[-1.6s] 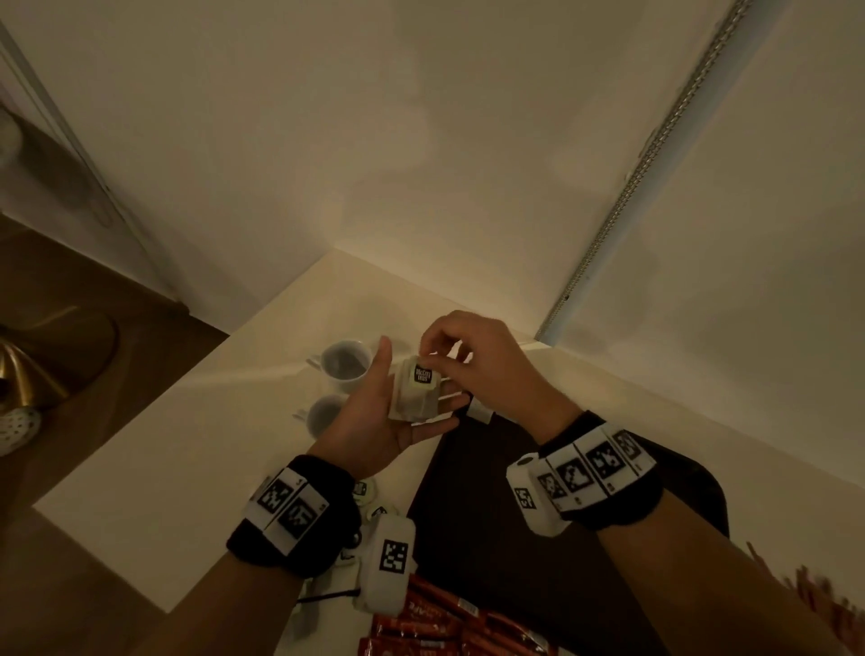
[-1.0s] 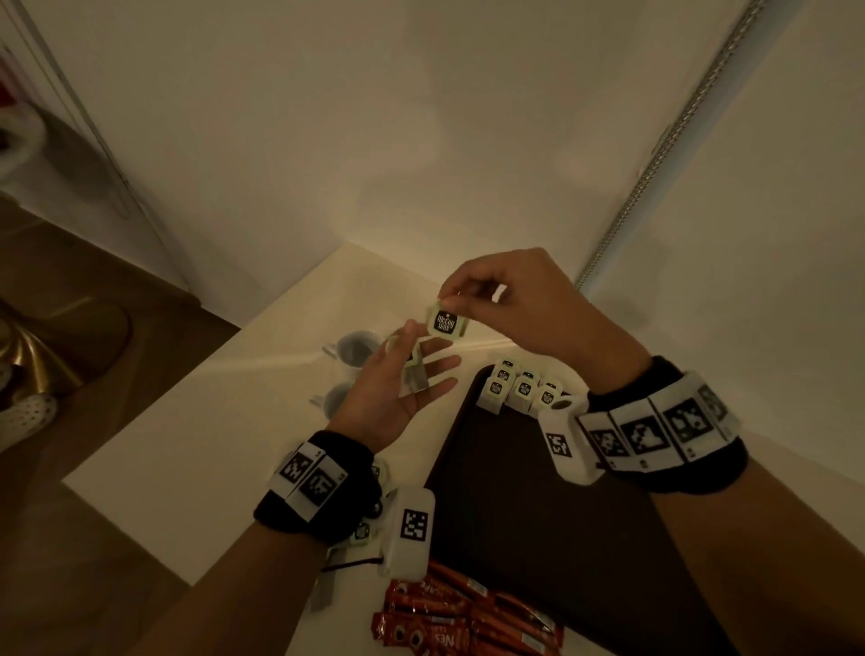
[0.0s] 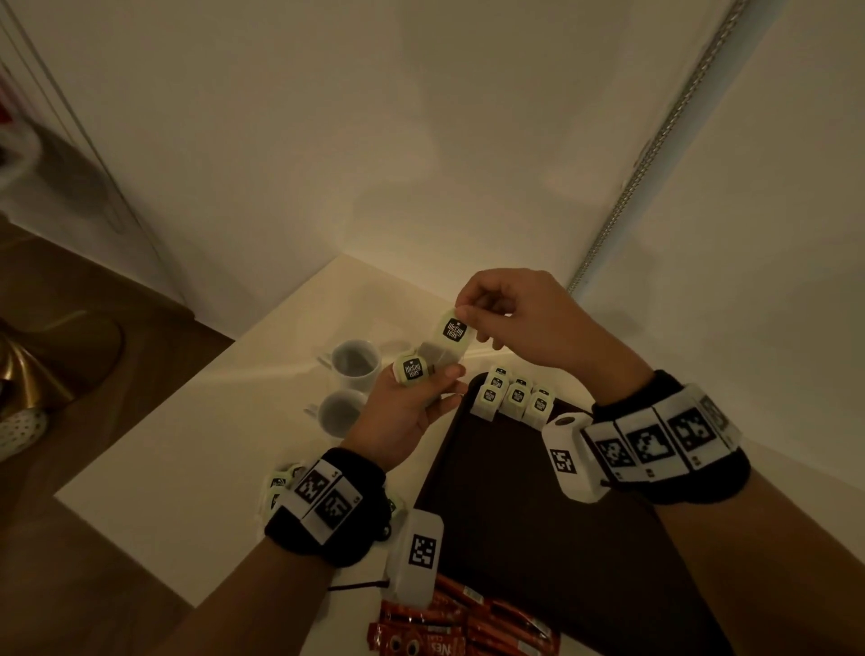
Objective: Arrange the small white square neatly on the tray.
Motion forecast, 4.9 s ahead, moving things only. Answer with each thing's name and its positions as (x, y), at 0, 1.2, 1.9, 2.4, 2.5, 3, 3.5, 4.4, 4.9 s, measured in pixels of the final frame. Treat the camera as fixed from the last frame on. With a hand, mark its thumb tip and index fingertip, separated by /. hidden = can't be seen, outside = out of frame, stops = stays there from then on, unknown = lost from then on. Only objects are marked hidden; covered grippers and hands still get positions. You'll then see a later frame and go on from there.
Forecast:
white tea bag: (450, 337) (510, 409) stops
white tea bag: (414, 372) (404, 387) (461, 342) (467, 345) (462, 344) (484, 341) (530, 442) (533, 421) (533, 421)
left hand: (456, 368)/(456, 357) (382, 340)/(437, 361) (445, 336)/(456, 334) (461, 336)/(466, 344) (464, 343)/(462, 342) (474, 368)/(464, 340) (316, 472)/(331, 468) (269, 531)/(287, 525) (342, 509)/(347, 502)
right hand: (458, 310)/(457, 314) (517, 387)/(518, 387) (441, 317)/(443, 319) (452, 307)/(446, 300) (454, 303)/(444, 288) (489, 311)/(486, 315) (538, 429)/(533, 427) (413, 491)/(402, 454) (364, 498)/(358, 463)

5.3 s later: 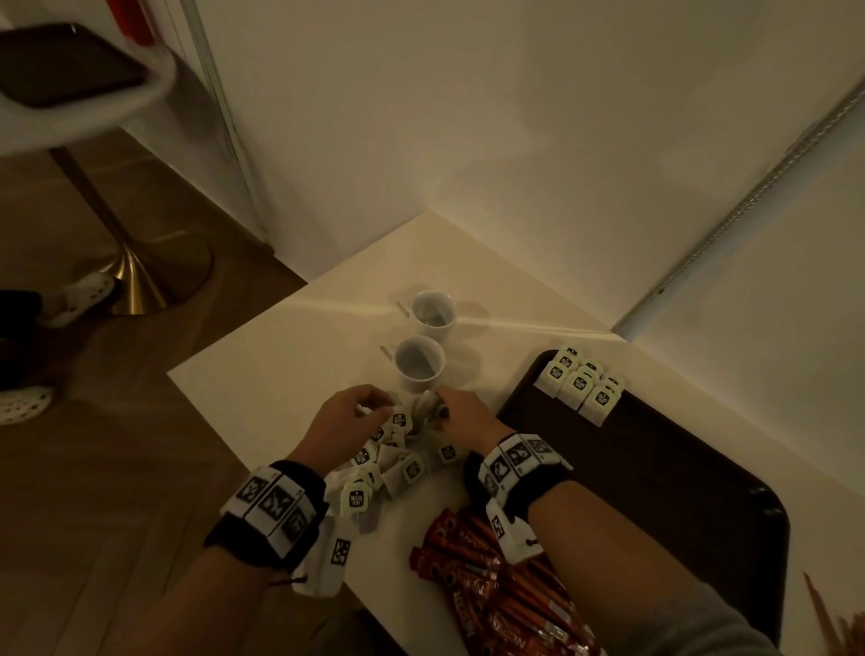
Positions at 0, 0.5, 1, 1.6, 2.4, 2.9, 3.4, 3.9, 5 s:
white tea bag: (426, 407) (474, 370) (500, 350) (542, 305) (551, 302) (547, 299) (565, 293) (549, 394) (554, 378)
white tea bag: hidden (451, 406) (480, 383) (479, 312) (513, 347) (500, 336) (492, 335) (473, 328) (523, 314)
left hand: (388, 406)/(394, 406) (456, 317)/(504, 381) (490, 325)/(520, 363) (517, 311)/(521, 298) (508, 302)/(542, 309) (519, 311)/(530, 307) (519, 316)/(522, 314) (444, 281)/(499, 307) (484, 269)/(540, 303)
right hand: (430, 419)/(429, 403) (467, 396)/(448, 367) (504, 334)/(497, 325) (534, 296)/(541, 288) (527, 266)/(527, 248) (539, 273)/(537, 260) (569, 283)/(565, 277) (551, 388)/(549, 385) (511, 316)/(516, 293)

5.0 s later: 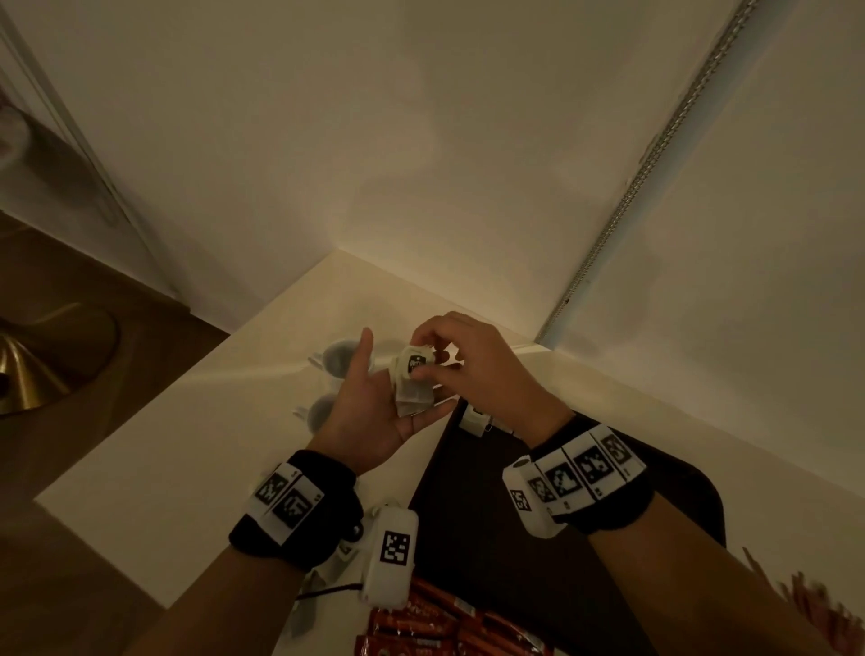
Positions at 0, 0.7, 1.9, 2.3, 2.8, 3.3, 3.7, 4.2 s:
white tea bag: (415, 375) (433, 354) (504, 432) stops
white tea bag: hidden (397, 364) (371, 402) (371, 403) (413, 397) (436, 354) (428, 349) (521, 388)
left hand: (371, 328)/(441, 349) (423, 330)/(430, 334) (363, 361)/(398, 367) (358, 364)/(398, 371) (377, 337)/(441, 364) (436, 349)/(454, 347) (430, 363)/(447, 372) (363, 422)/(369, 409)
right hand: (412, 371)/(413, 345) (419, 316)/(451, 332) (513, 415)/(513, 413) (514, 416)/(514, 417) (432, 373)/(430, 355) (427, 327)/(424, 323) (433, 314)/(430, 315) (529, 372)/(527, 370)

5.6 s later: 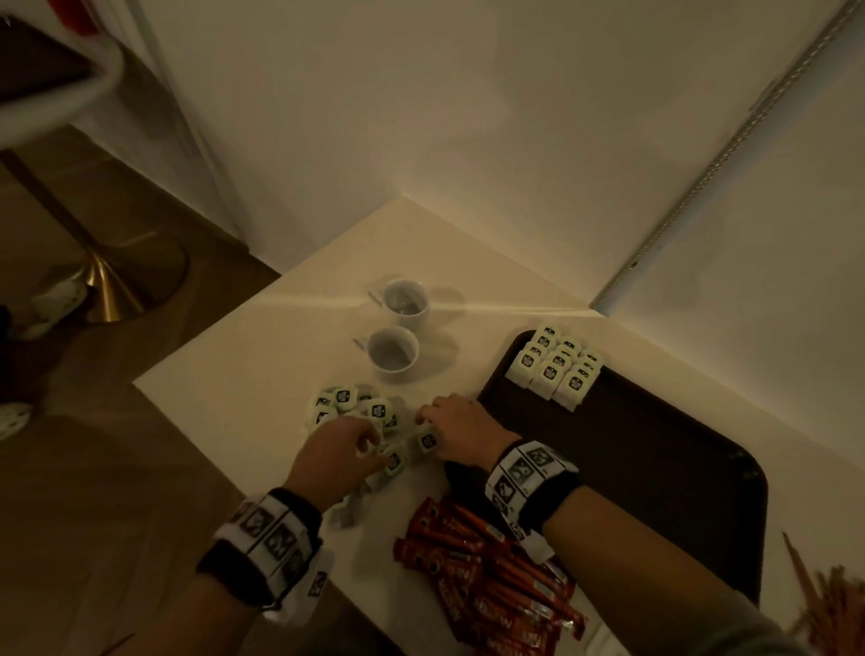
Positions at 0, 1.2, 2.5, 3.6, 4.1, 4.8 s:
white tea bag: (426, 441) (478, 313) (509, 302) (515, 382) (520, 372) (523, 372)
white tea bag: hidden (421, 351) (465, 312) (428, 317) (445, 320) (501, 302)
left hand: (388, 450)/(378, 442) (442, 313)/(445, 302) (512, 310)/(501, 294) (401, 273)/(451, 290) (416, 276)/(472, 303) (485, 292)/(490, 295)
right hand: (432, 444)/(418, 417) (494, 301)/(485, 280) (492, 260)/(506, 264) (531, 372)/(530, 371) (528, 337)/(532, 340) (495, 281)/(502, 274)

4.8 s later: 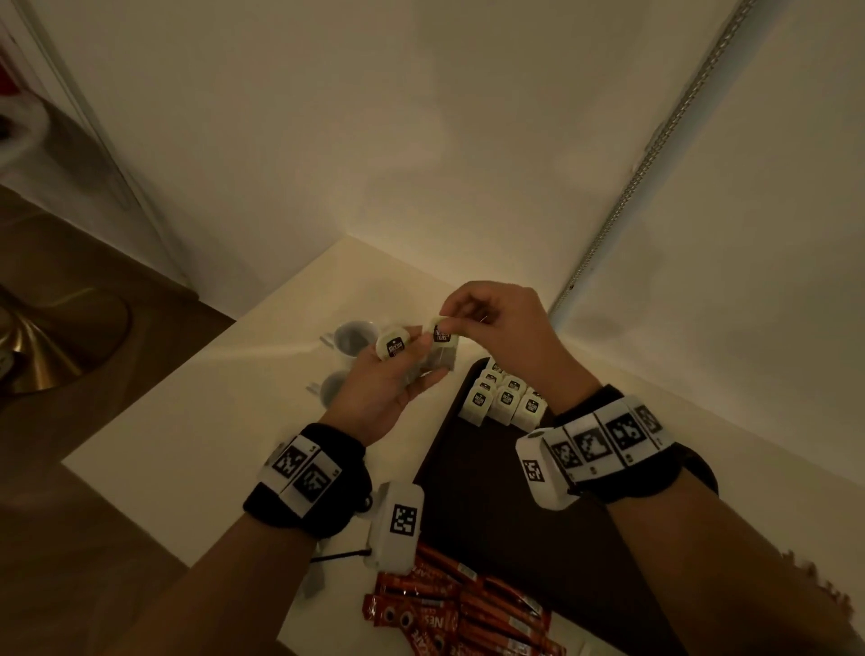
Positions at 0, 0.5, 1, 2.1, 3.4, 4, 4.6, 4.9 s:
white tea bag: (442, 344) (449, 347) (447, 339) (497, 432) (500, 415) stops
white tea bag: (395, 348) (404, 348) (408, 364) (380, 369) (424, 331) (426, 320) (522, 420) (517, 449)
left hand: (427, 334)/(435, 333) (445, 330)/(451, 332) (424, 332)/(446, 323) (365, 328)/(409, 333) (429, 325)/(442, 324) (430, 342)/(443, 340) (356, 424)/(367, 415) (303, 474)/(316, 467)
right hand: (435, 323)/(442, 315) (434, 315)/(435, 313) (454, 303)/(440, 297) (506, 418)/(507, 420) (427, 306)/(422, 298) (432, 284)/(419, 270) (529, 405)/(526, 402) (529, 436)/(528, 437)

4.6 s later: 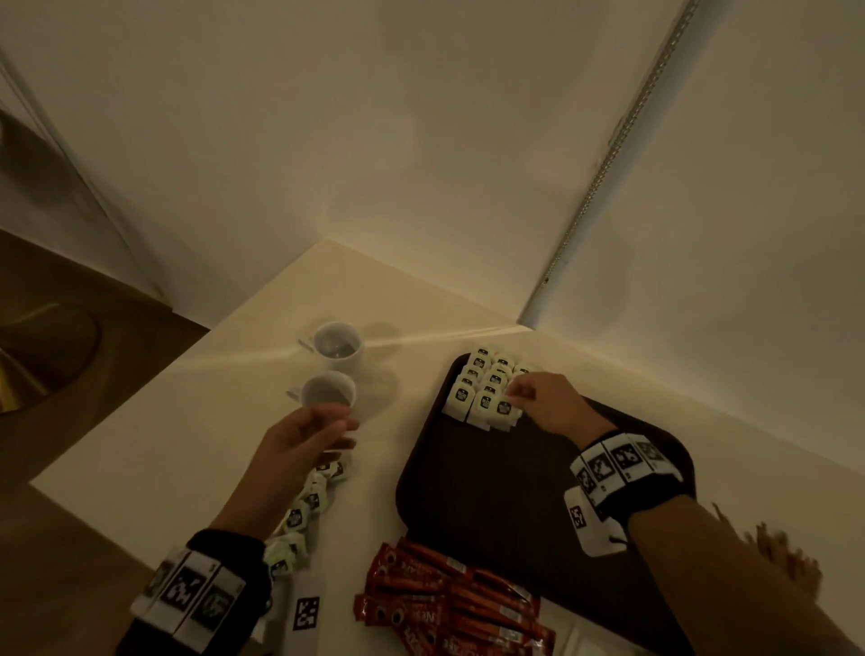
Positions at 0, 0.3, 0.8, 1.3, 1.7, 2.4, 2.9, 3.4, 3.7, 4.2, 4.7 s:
white tea bag: (504, 413) (500, 441) (507, 417) stops
white tea bag: hidden hidden hidden hidden hidden hidden (383, 402) (418, 353) (425, 361) (420, 336) (457, 352)
small bunch of white tea bags: hidden (280, 570) (280, 570) (280, 570) (276, 571) (311, 479) (367, 409) (362, 371) (370, 366) (371, 368) (346, 392)
left hand: (338, 425)/(349, 415) (287, 478)/(300, 470) (255, 492)/(273, 484) (266, 491)/(268, 486) (299, 585)/(256, 517) (339, 484)/(345, 464) (409, 408)/(409, 390) (394, 337)/(394, 350) (407, 351)/(411, 347) (418, 361)/(416, 348) (357, 348)/(383, 366)
right hand: (510, 397)/(507, 394) (512, 428)/(511, 429) (522, 406)/(518, 404) (432, 479)/(426, 477) (373, 555)/(362, 559) (344, 472)/(339, 455) (382, 396)/(386, 390) (432, 325)/(422, 325) (420, 326)/(439, 345) (420, 310)/(422, 304) (467, 328)/(464, 327)

